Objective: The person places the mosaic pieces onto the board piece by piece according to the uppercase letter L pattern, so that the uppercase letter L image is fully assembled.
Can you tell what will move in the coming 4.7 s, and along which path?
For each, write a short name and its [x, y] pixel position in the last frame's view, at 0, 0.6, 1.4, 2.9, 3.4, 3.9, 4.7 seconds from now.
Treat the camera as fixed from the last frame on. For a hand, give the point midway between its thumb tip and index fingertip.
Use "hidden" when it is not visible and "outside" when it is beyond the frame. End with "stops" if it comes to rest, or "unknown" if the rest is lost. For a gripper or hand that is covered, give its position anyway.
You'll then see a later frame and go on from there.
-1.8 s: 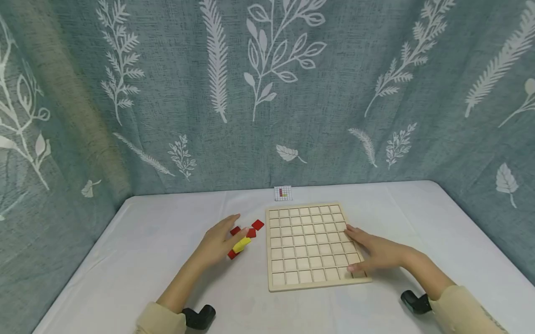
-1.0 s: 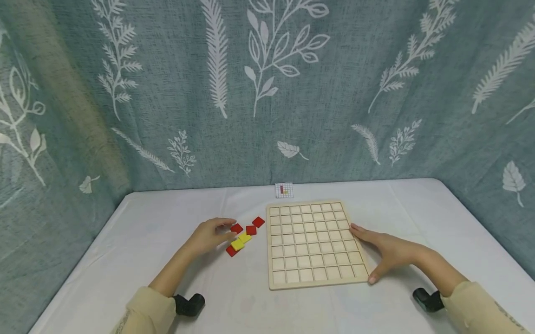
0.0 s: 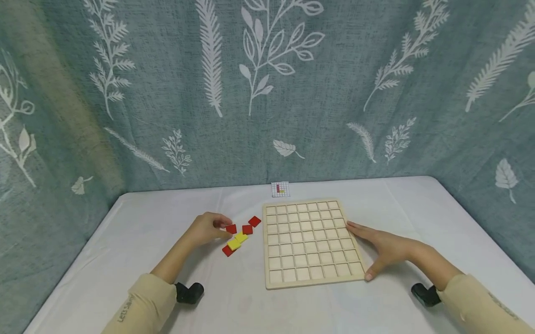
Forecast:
red square mosaic tile: [232, 229] [231, 229] [231, 223] [275, 218] [286, 214] [291, 214] [293, 215]
left hand: [223, 228] [224, 229] [225, 223] [267, 217] [277, 213] [282, 213] [284, 214]

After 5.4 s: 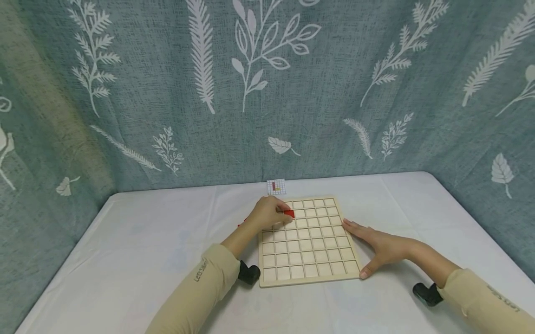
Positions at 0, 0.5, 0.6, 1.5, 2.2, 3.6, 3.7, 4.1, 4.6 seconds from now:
left hand: [280, 213] [279, 213] [278, 214] [247, 228] [227, 231] [233, 226] [232, 227] [224, 239] [221, 241]

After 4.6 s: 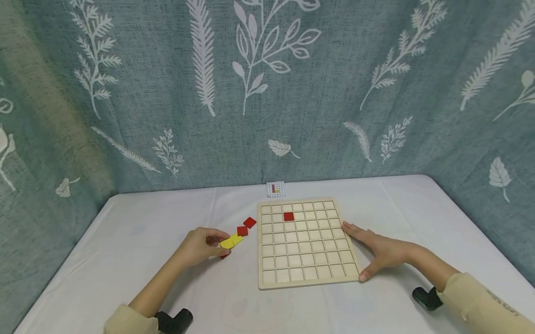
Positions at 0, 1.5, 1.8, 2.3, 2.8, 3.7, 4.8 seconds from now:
yellow square mosaic tile: [227, 244] [224, 238] [231, 236] [259, 234] [284, 235] [304, 238] [308, 245]
left hand: [221, 243] [216, 237] [224, 237] [249, 235] [273, 235] [295, 238] [298, 244]

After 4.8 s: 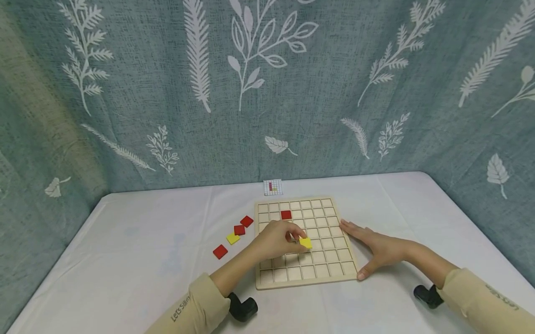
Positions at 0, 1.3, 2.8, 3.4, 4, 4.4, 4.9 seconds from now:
left hand: [295, 243] [294, 245] [229, 231] [217, 247] [217, 250] stops

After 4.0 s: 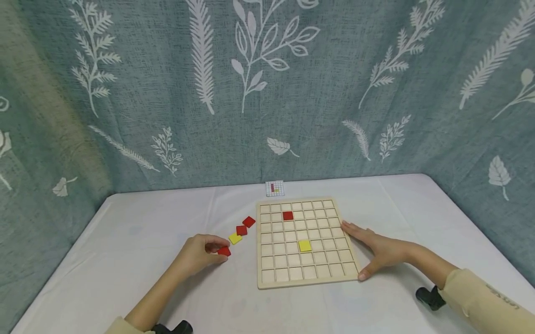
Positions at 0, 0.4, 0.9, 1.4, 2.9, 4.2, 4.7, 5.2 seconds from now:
red square mosaic tile: [224, 251] [224, 251] [224, 251] [225, 245] [274, 227] [287, 224] stops
left hand: [219, 249] [219, 249] [216, 250] [217, 245] [266, 226] [278, 223] stops

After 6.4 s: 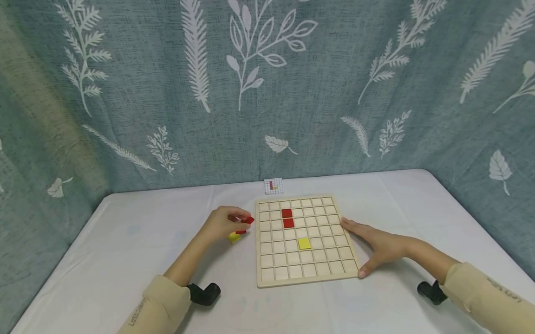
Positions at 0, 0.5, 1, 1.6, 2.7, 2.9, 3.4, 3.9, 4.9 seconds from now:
red square mosaic tile: [241, 231] [241, 231] [240, 228] [240, 228] [239, 226] [242, 227] [254, 226] [277, 224] [291, 233]
left hand: [240, 219] [232, 223] [232, 228] [232, 228] [232, 225] [234, 226] [246, 227] [269, 225] [281, 233]

